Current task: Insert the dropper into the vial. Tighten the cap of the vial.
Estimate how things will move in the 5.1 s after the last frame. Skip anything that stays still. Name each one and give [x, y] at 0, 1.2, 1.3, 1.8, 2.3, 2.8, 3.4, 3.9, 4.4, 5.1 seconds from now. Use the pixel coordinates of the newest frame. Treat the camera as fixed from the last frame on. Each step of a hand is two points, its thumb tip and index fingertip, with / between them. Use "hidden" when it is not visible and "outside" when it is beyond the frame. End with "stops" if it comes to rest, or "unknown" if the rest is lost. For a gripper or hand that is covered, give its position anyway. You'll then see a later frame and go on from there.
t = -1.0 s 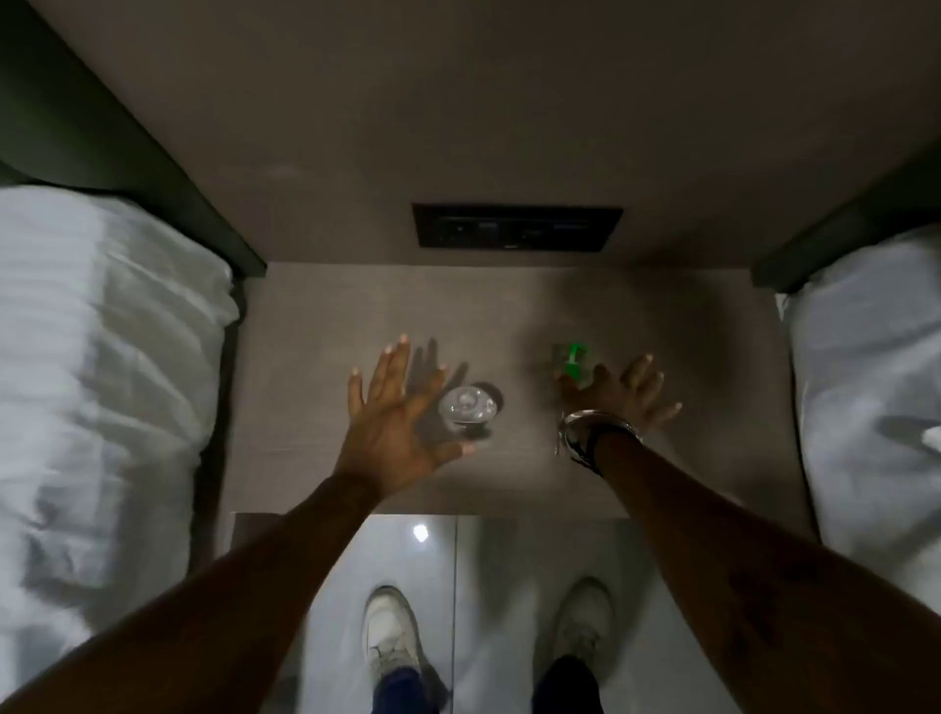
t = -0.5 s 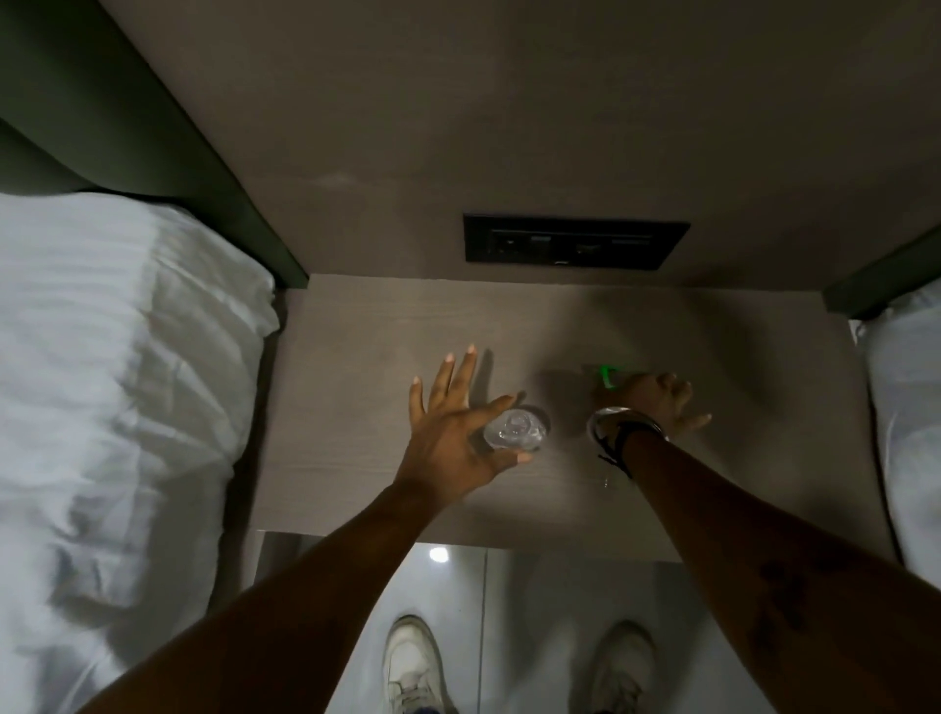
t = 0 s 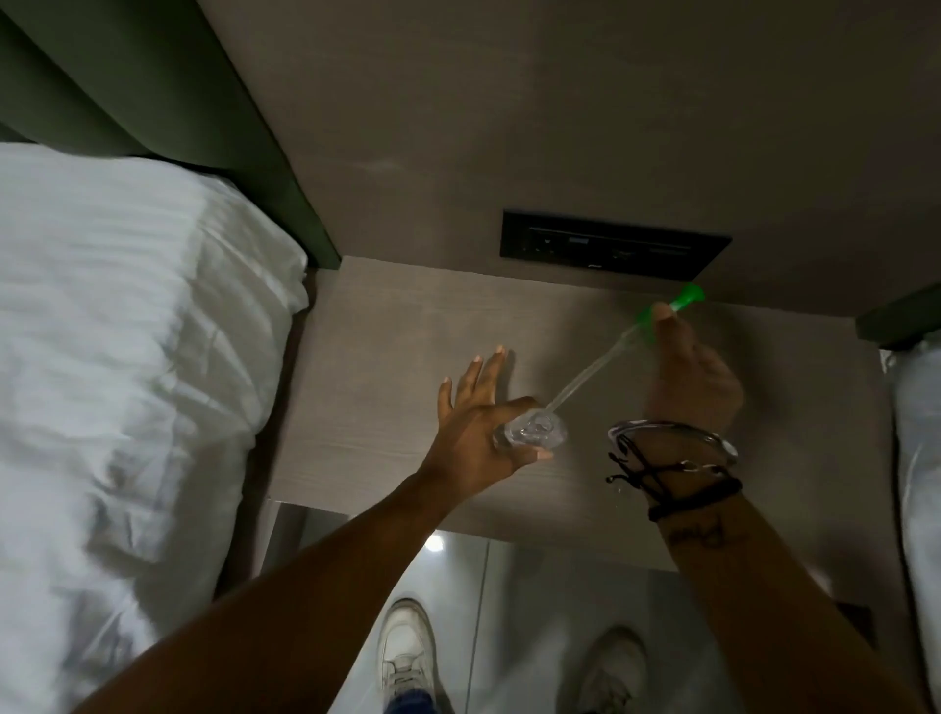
green-capped dropper with clear tube: [644, 324] [546, 423] [547, 426] [546, 436] [542, 433] [549, 428] [553, 428] [557, 435] stops
right hand: [656, 310]/[642, 326] [519, 437]/[546, 400] [519, 442]/[539, 414] [507, 452]/[545, 406] [533, 445]/[546, 422] [514, 451]/[551, 409] [516, 439]/[565, 418] [519, 444]/[550, 399] [525, 451]/[564, 419] [553, 430]/[575, 452]

